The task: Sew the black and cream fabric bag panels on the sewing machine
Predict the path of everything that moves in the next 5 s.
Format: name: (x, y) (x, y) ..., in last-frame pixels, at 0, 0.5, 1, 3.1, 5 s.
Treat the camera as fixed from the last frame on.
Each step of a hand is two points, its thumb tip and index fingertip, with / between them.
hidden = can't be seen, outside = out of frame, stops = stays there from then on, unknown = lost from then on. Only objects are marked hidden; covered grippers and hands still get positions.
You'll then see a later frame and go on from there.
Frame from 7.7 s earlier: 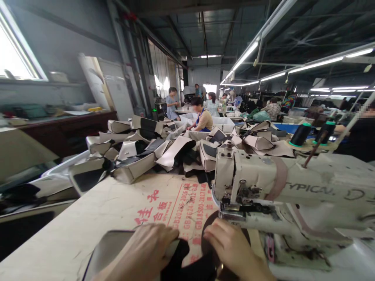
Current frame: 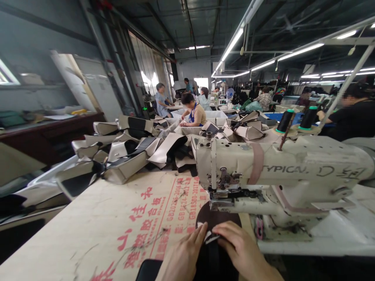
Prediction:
black and cream fabric bag: (205, 263) (209, 273) (201, 273) (192, 276) (181, 221)
left hand: (186, 263)/(207, 228) (215, 268)/(221, 249) (221, 232)/(207, 245) (193, 251)/(211, 258) unknown
right hand: (220, 241)/(211, 236) (227, 255)/(215, 247) (225, 249)/(226, 260) (223, 241)/(219, 247) (209, 203)/(207, 207)

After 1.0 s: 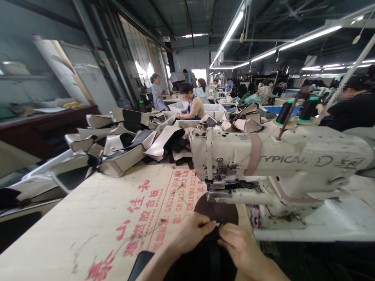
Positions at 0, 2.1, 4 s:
black and cream fabric bag: (196, 261) (187, 265) (177, 212)
left hand: (216, 223)/(203, 235) (189, 241)/(207, 246) unknown
right hand: (221, 239)/(221, 248) (218, 231)/(214, 237) (205, 194)/(203, 199)

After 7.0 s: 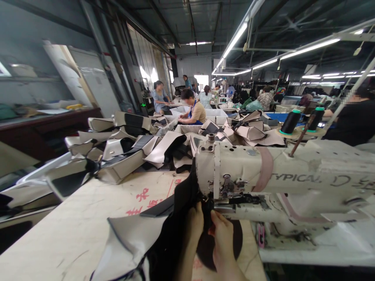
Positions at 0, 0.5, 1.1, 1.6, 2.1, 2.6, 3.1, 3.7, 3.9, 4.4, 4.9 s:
black and cream fabric bag: (163, 236) (160, 236) (161, 235) (161, 232) (163, 231) (161, 230) (160, 238) (158, 234) (158, 234) (160, 226) (160, 221)
right hand: (212, 211)/(208, 214) (211, 211)/(209, 214) (212, 209)/(211, 216) (212, 206)/(209, 217) (299, 223)/(300, 212) (333, 240)/(334, 220) unknown

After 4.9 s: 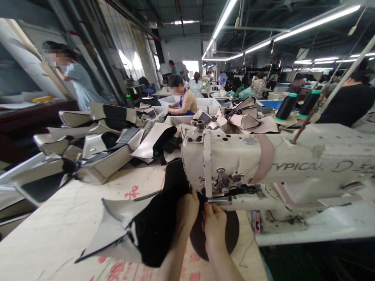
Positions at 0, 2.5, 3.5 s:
black and cream fabric bag: (148, 225) (113, 237) (115, 259)
left hand: (193, 192)/(195, 203) (134, 250)/(148, 226) (138, 233)/(146, 214)
right hand: (207, 202)/(207, 216) (198, 237)/(202, 209) (177, 220)/(175, 215)

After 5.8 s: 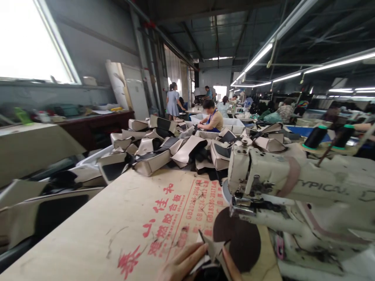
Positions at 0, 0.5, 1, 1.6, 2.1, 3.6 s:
black and cream fabric bag: hidden (239, 263) (241, 250) (242, 254) (232, 262) (236, 255)

